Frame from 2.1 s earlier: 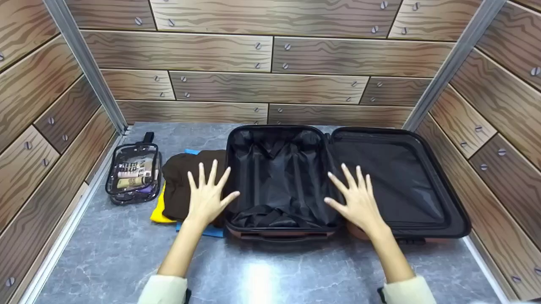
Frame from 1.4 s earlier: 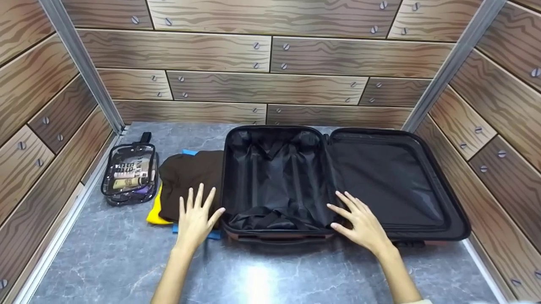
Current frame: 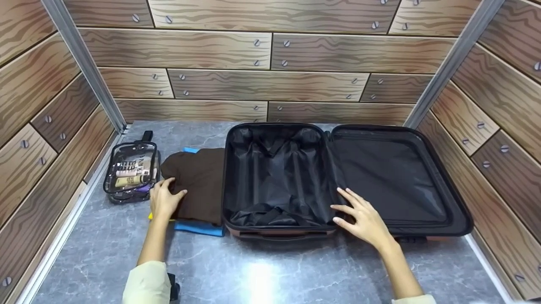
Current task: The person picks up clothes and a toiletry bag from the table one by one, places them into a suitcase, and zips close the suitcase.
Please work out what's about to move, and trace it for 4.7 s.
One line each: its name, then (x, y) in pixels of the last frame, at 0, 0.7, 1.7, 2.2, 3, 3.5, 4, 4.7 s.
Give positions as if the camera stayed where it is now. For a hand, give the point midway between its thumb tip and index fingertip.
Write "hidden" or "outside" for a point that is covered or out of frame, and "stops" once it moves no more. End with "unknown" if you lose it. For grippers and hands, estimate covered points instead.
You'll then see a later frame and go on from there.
folded brown shirt: (194, 186) (194, 187) (194, 186) (194, 184) (195, 180) (194, 177) (193, 172) (193, 166)
left hand: (190, 188) (191, 187) (197, 182) (199, 175) (201, 168) (199, 162) (197, 157) (197, 150)

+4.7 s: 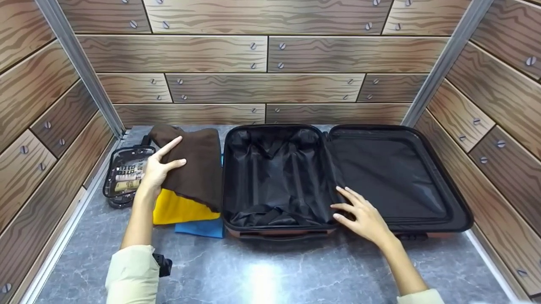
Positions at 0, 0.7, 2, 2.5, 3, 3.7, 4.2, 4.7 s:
folded brown shirt: (191, 165) (207, 162) (236, 165) (243, 166) (254, 167) (273, 169) (279, 170) (282, 172)
left hand: (196, 152) (209, 147) (236, 150) (244, 152) (255, 152) (275, 154) (282, 156) (287, 158)

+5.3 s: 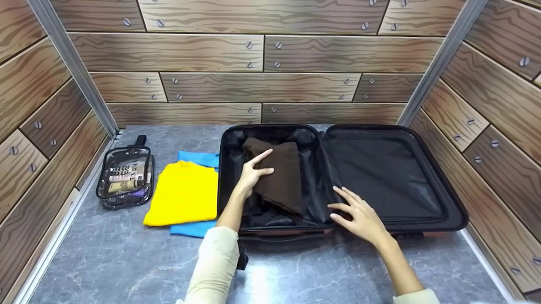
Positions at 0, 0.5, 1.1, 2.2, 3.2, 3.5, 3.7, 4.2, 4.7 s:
left hand: (281, 163) (277, 168) (273, 177) (262, 173) (268, 165) (254, 156) (231, 156) (182, 179) (169, 197)

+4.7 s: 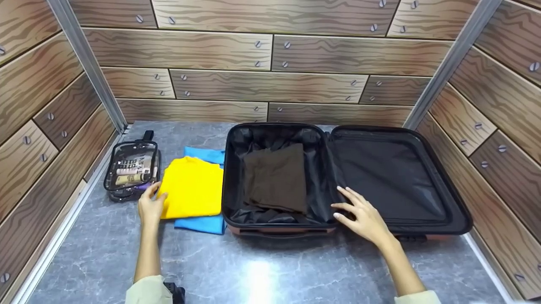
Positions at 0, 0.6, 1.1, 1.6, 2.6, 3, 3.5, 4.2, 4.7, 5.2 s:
folded yellow shirt: (189, 188) (189, 188) (190, 189) (191, 191) (190, 191) (191, 186) (192, 180) (190, 175) (188, 170) (184, 165)
left hand: (174, 192) (179, 198) (185, 193) (189, 193) (187, 190) (187, 183) (190, 178) (188, 172) (185, 169) (179, 164)

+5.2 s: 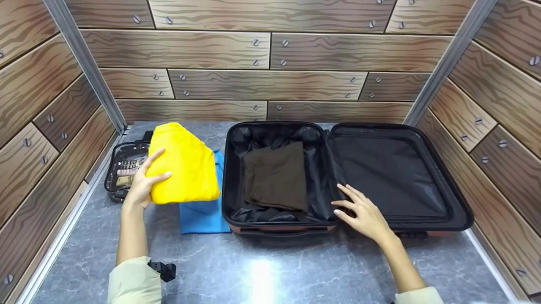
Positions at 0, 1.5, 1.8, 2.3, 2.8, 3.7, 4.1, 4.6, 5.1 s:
folded yellow shirt: (183, 165) (201, 153) (213, 153) (225, 152) (238, 152) (255, 151) (264, 154) (273, 158) (277, 163)
left hand: (179, 164) (195, 153) (205, 153) (218, 153) (232, 152) (250, 150) (259, 152) (269, 155) (274, 159)

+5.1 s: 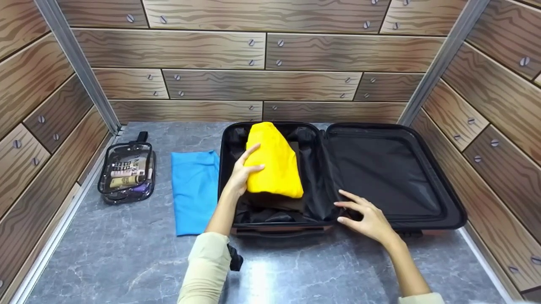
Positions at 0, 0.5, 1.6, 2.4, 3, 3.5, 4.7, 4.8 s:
folded yellow shirt: (273, 163) (273, 167) (268, 174) stops
left hand: (270, 159) (267, 163) (258, 175) (254, 164) (208, 166) (186, 193) (202, 189) (202, 189)

